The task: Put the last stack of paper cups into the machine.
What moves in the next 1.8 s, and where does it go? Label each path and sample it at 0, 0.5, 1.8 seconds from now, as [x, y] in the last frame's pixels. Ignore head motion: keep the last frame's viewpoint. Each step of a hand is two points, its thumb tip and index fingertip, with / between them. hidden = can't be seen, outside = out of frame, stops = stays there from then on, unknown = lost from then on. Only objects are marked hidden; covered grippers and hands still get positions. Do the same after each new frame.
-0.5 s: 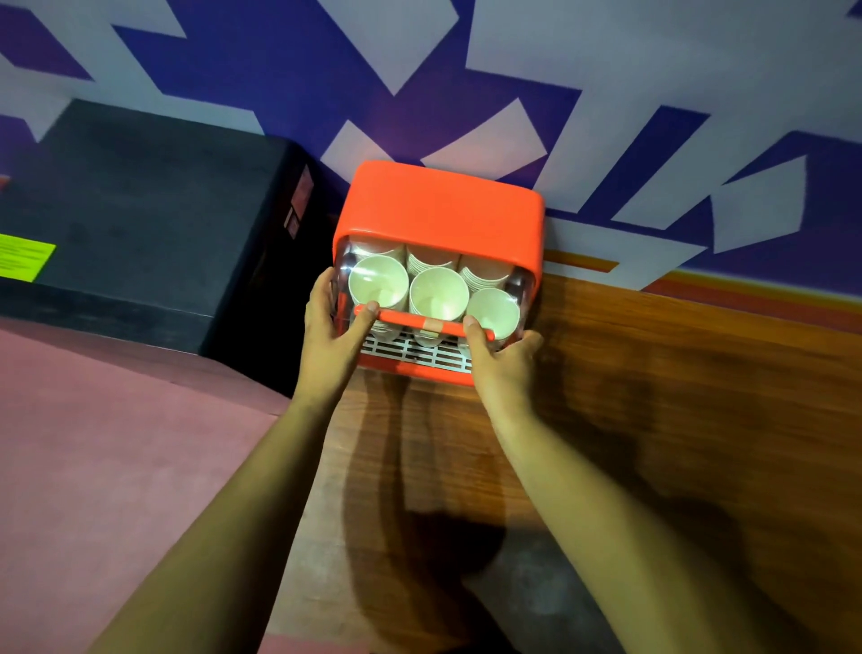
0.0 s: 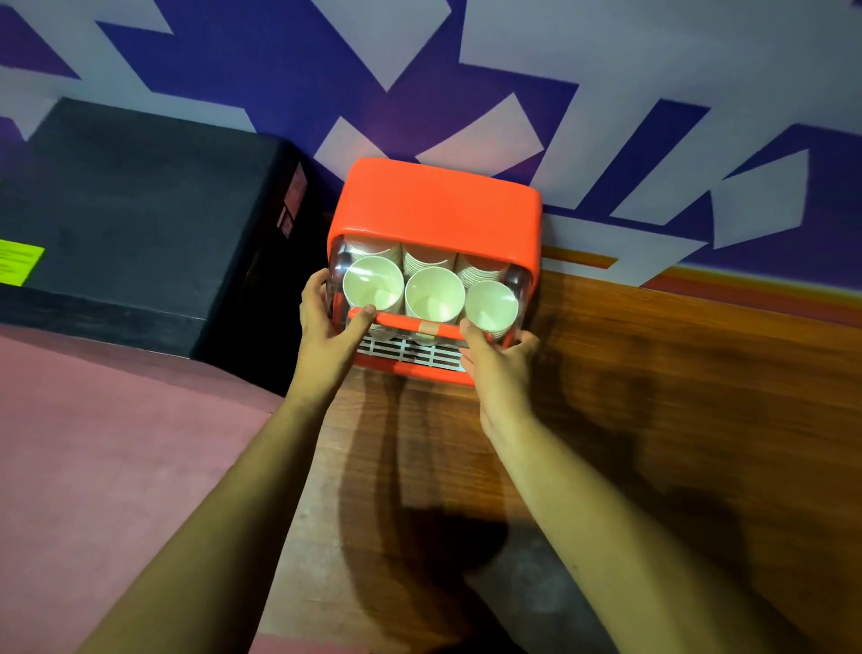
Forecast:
right hand: [459, 320]/[506, 323] [453, 323]/[452, 325] [456, 323]/[528, 319]

